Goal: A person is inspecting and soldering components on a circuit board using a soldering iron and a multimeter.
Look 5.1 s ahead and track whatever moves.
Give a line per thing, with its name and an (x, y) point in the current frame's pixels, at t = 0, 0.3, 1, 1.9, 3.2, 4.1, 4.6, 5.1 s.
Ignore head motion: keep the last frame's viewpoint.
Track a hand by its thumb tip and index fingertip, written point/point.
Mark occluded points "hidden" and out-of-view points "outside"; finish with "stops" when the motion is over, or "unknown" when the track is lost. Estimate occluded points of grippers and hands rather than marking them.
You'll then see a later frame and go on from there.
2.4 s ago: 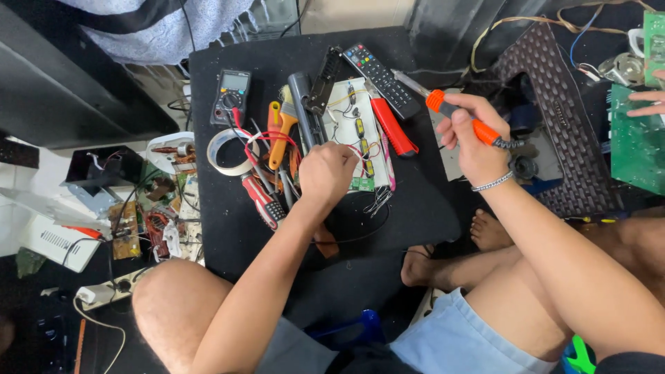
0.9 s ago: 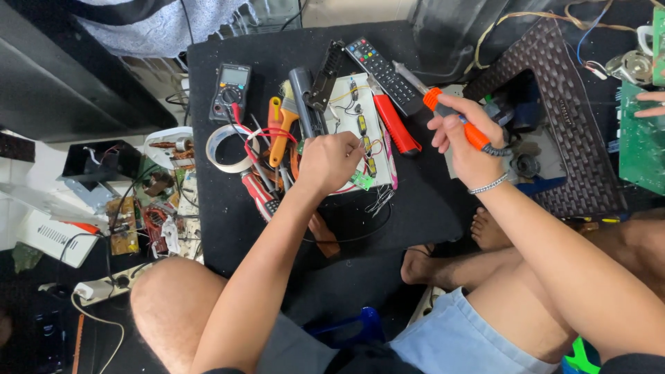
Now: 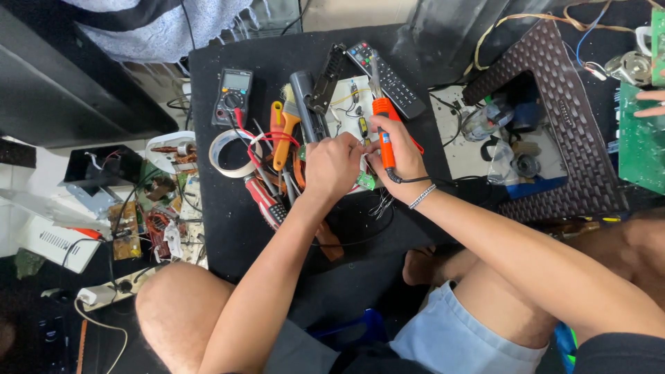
orange soldering iron: (382, 123) (379, 123) (377, 124) (382, 110) (383, 107) (381, 108) (378, 112) (383, 107)
narrow green and red circuit board: (363, 180) (363, 180) (355, 174) (357, 177) (357, 180) (357, 176) (354, 161) (358, 175)
left hand: (358, 149)/(355, 151) (357, 149)/(353, 152) (351, 141)/(348, 141) (356, 141)/(352, 141) (366, 148)/(364, 144) (364, 142)/(362, 140) (343, 135)/(339, 136) (364, 144)/(362, 145)
right hand: (375, 153)/(373, 119) (372, 151)/(368, 119) (373, 151)/(366, 121) (376, 138)/(373, 105) (379, 133)/(375, 102) (377, 135)/(371, 105) (380, 138)/(369, 109) (378, 134)/(374, 104)

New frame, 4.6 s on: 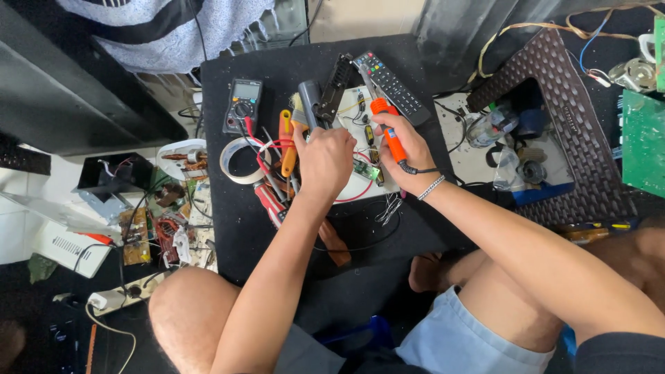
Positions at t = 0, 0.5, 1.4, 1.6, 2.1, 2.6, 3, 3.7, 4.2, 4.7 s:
orange soldering iron: (384, 119) (390, 114) (451, 124) (449, 125) stops
narrow green and red circuit board: (361, 167) (365, 181) stops
left hand: (350, 141)/(346, 143) (371, 151)/(369, 151) (363, 147)/(360, 149) stops
right hand: (387, 144)/(376, 117) (385, 141)/(380, 112) (461, 107)/(448, 115) (457, 109)/(443, 117) stops

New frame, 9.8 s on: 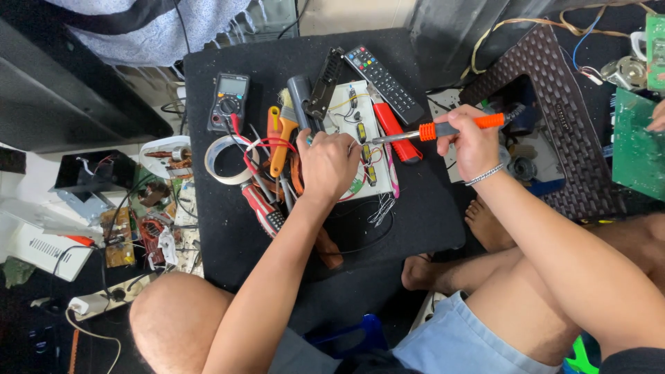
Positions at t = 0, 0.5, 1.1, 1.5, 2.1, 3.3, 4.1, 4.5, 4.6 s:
orange soldering iron: (439, 130) (446, 124) (450, 117) (454, 103) (469, 90) (461, 80) (454, 104) (443, 117) (439, 119)
left hand: (357, 147)/(351, 151) (356, 147)/(351, 151) (355, 150)/(350, 148) (424, 165)/(424, 147) (419, 217)/(424, 195) (356, 153)/(352, 152) (357, 138)/(356, 137) stops
right hand: (450, 116)/(435, 121) (457, 112)/(441, 115) (462, 103)/(447, 107) (470, 92)/(455, 98) (489, 77)/(471, 80) (487, 63)/(463, 68) (467, 93)/(457, 93) (445, 105)/(442, 108) (442, 108)/(439, 110)

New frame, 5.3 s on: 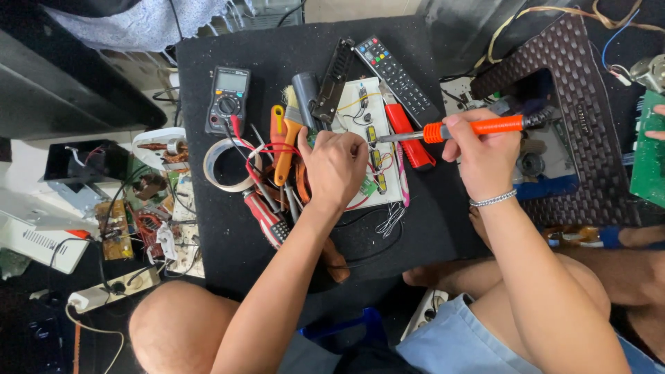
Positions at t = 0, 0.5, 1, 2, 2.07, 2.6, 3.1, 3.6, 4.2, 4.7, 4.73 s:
orange soldering iron: (449, 131) (450, 129) (448, 131) (447, 130) (447, 130) (450, 128) (451, 129) (450, 127) (451, 125) (458, 112) (459, 111)
right hand: (450, 122)/(448, 124) (451, 120)/(448, 123) (450, 121)/(447, 124) (448, 120)/(444, 123) (448, 120)/(444, 124) (453, 118)/(448, 120) (452, 117)/(449, 120) (451, 118)/(448, 119) (453, 113)/(450, 115) (465, 99)/(458, 103) (467, 99)/(459, 102)

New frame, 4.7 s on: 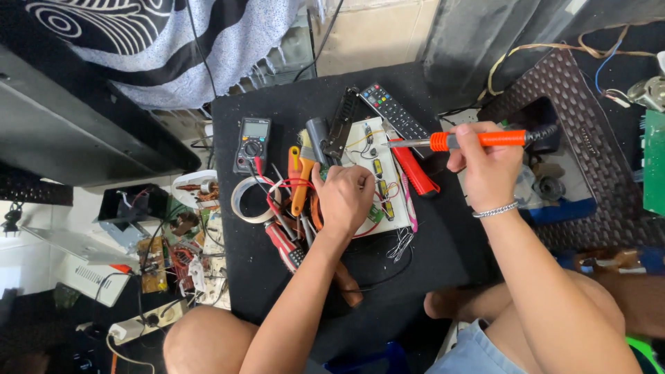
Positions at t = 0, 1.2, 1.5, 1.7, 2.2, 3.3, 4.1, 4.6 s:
orange soldering iron: (454, 141) (604, 143) (502, 186) (473, 194) (463, 189) hidden hidden hidden
narrow green and red circuit board: (375, 213) (375, 213) (375, 213) (375, 213) (375, 213) (375, 213) (416, 169) (418, 167)
left hand: (367, 176)/(369, 180) (354, 186)/(354, 183) (341, 180)/(340, 176) (342, 180)/(340, 177) (342, 180)/(342, 178) (352, 209)/(344, 196) (341, 210)/(338, 202) (341, 201)/(336, 198)
right hand: (460, 130)/(453, 134) (625, 139)/(616, 138) (515, 186)/(506, 189) (486, 197)/(478, 199) (453, 193)/(447, 198) (458, 172)/(452, 156) (407, 180)/(407, 169) (417, 168)/(420, 154)

